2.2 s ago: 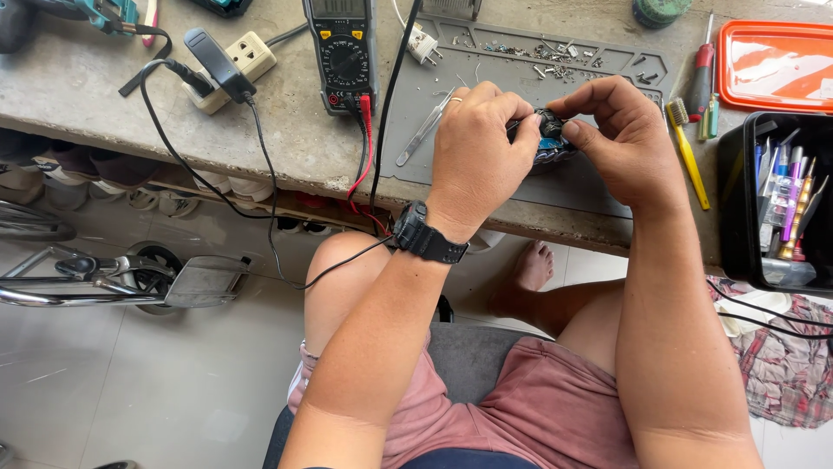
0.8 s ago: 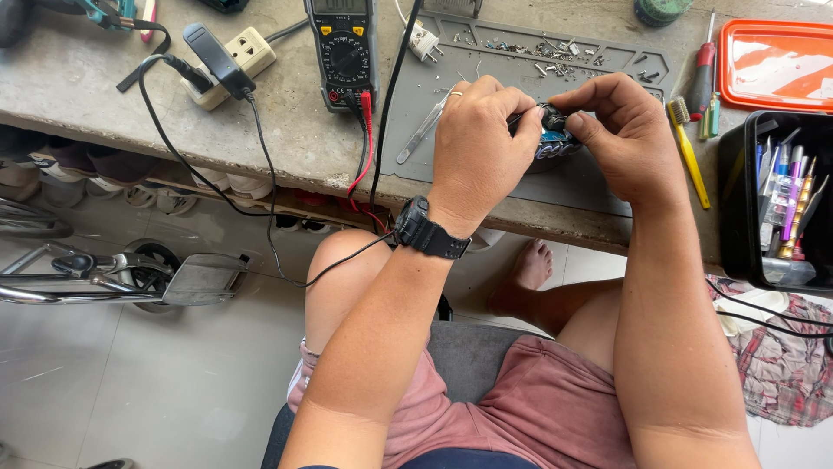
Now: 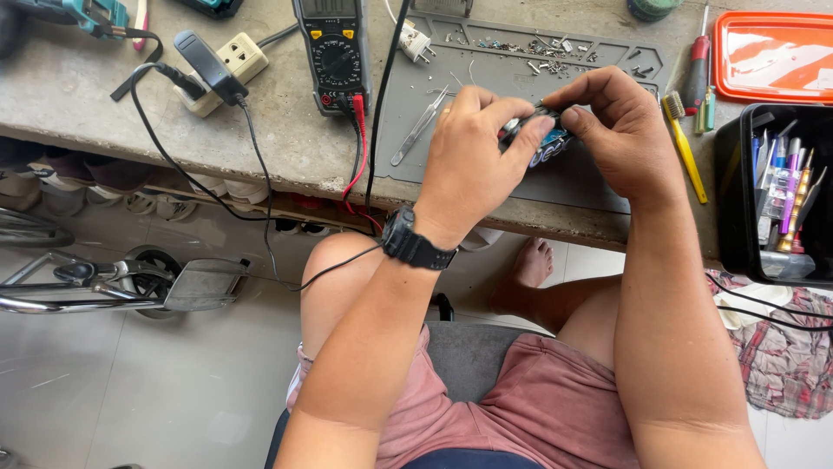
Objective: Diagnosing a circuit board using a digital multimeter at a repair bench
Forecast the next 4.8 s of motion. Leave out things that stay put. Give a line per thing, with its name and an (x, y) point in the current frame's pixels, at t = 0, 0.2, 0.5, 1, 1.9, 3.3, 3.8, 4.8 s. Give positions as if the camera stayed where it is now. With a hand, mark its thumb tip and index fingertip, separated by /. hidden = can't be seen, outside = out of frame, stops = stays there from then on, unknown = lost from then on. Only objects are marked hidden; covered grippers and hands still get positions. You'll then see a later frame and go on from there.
battery pack with blue circuit board: (544, 135) (529, 152) (532, 153) (515, 154) (513, 157) (512, 157) (516, 157) (490, 156)
thin black charger cable: (333, 267) (335, 277) (335, 277) (331, 278) (325, 281) (324, 281) (325, 281) (283, 294)
left hand: (546, 124)/(534, 112) (550, 182)/(530, 130) (540, 212)/(499, 128) (519, 184)/(492, 111) (522, 184)/(488, 111) (521, 188)/(489, 117) (518, 187)/(491, 118) (457, 191)/(454, 163)
right hand: (566, 116)/(564, 99) (557, 115)/(546, 99) (552, 118)/(543, 102) (533, 149)/(525, 137) (524, 140)/(520, 137) (523, 141)/(517, 140) (533, 136)/(523, 130) (515, 170)/(514, 140)

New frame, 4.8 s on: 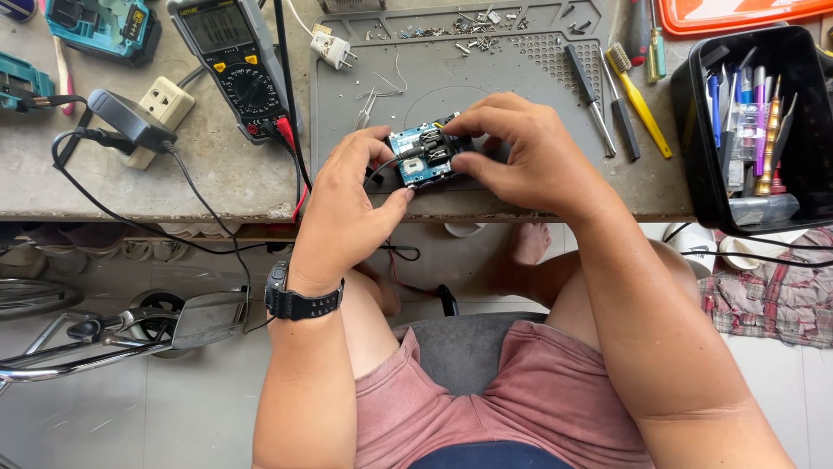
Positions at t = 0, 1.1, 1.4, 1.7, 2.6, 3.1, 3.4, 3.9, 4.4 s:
thin black charger cable: (258, 326) (261, 321) (261, 322) (265, 320) (279, 319) stops
left hand: (402, 195)/(390, 168) (396, 165)/(399, 157) (395, 166)/(398, 158) (408, 152)/(404, 143) (409, 142)/(413, 133) (406, 142)/(410, 133) (405, 140)/(408, 133) (406, 140)/(408, 132) (416, 140)/(416, 134)
right hand: (456, 162)/(447, 132) (449, 174)/(436, 118) (449, 173)/(436, 119) (462, 170)/(444, 114) (458, 161)/(450, 118) stops

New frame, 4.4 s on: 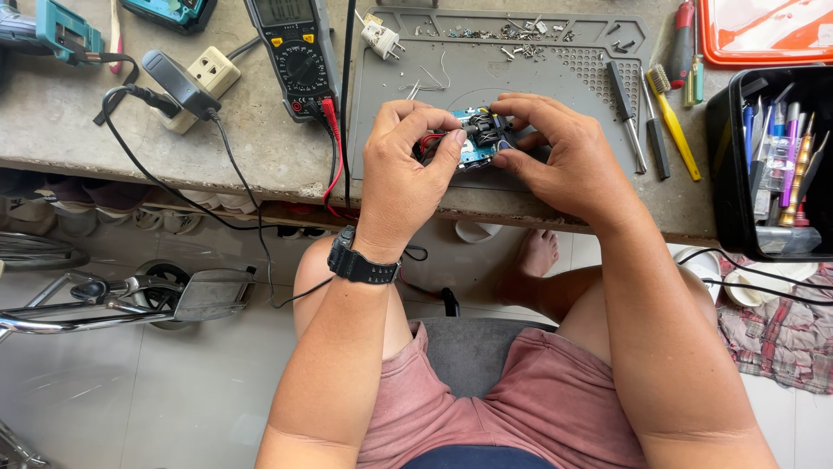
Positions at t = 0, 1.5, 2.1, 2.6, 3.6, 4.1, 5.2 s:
battery pack with blue circuit board: (475, 137) (487, 133) (490, 133) (490, 132) (492, 133) (489, 131) (446, 135)
thin black charger cable: (305, 292) (319, 286) (320, 284) (320, 284) (319, 285) (318, 284) (282, 269)
left hand: (458, 134)/(459, 128) (470, 115)/(468, 118) (469, 115)/(471, 115) (470, 116)/(472, 116) (477, 121)/(477, 118) (472, 119)/(469, 112) (382, 244)/(372, 232)
right hand: (503, 158)/(494, 112) (495, 164)/(495, 104) (497, 163)/(495, 104) (497, 163)/(496, 104) (496, 165)/(495, 105) (494, 163)/(492, 104) (418, 270)/(414, 255)

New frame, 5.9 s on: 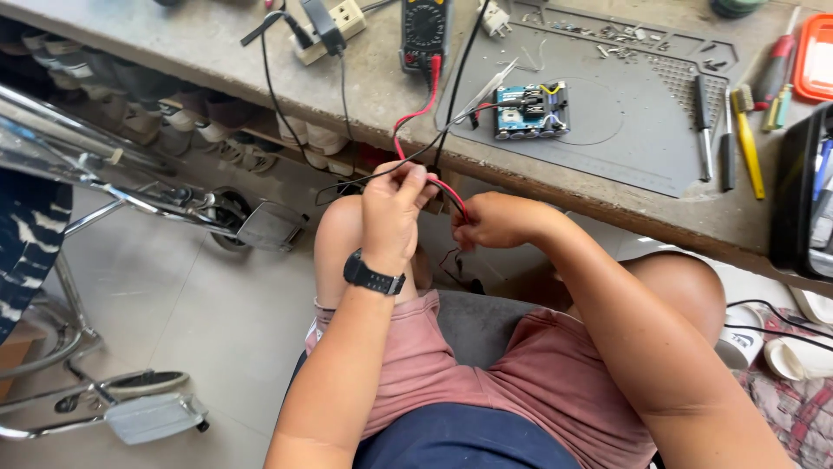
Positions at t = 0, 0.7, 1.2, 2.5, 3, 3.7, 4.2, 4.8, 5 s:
red multimeter probe with lead: (445, 190) (529, 231) (553, 221) (455, 119) (460, 124) (462, 121) (468, 121) stops
black multimeter probe with lead: (449, 202) (528, 192) (538, 207) (662, 76) (649, 74) (633, 68) (616, 53) (590, 43) (593, 41)
left hand: (423, 167)/(414, 166) (482, 135)/(528, 160) (465, 145)/(446, 58) (474, 119)/(472, 111) (474, 124)/(472, 115) (473, 121)/(474, 115) (483, 119)/(483, 117) stops
right hand: (453, 234)/(462, 244) (597, 182)/(498, 177) (543, 156)/(515, 171) (614, 59)/(623, 49) (618, 59)/(611, 64) (601, 66)/(610, 68) (589, 56)/(588, 57) (560, 55)/(560, 59) (560, 53)/(561, 54)

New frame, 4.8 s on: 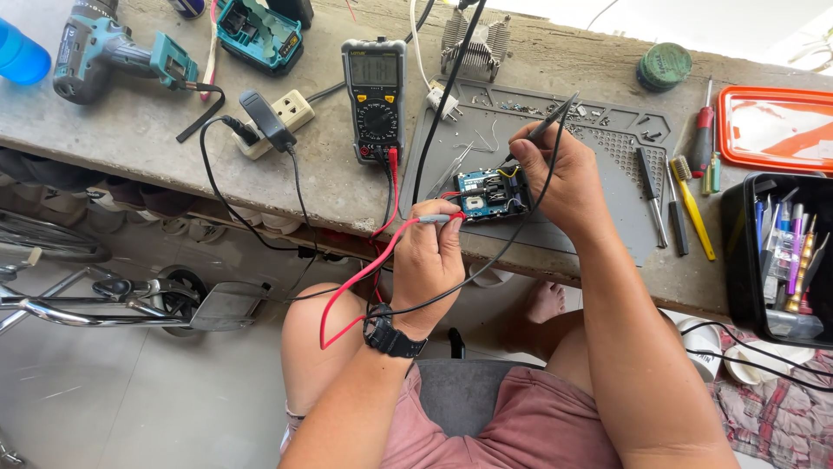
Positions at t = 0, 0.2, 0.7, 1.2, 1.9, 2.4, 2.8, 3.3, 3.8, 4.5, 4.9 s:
red multimeter probe with lead: (439, 218) (439, 218) (454, 201) stops
black multimeter probe with lead: (541, 128) (545, 129) (566, 149) (557, 156) stops
left hand: (454, 217)/(456, 211) (454, 219)/(456, 212) (473, 200)/(472, 191) stops
right hand: (515, 140)/(515, 141) (515, 140)/(516, 139) (537, 152)/(537, 148) (523, 164)/(529, 155) (517, 167)/(522, 156) (516, 166)/(520, 159) (516, 165)/(520, 158) (517, 164)/(521, 158) (515, 166)/(518, 159) (520, 163)/(521, 159) (522, 163)/(522, 159)

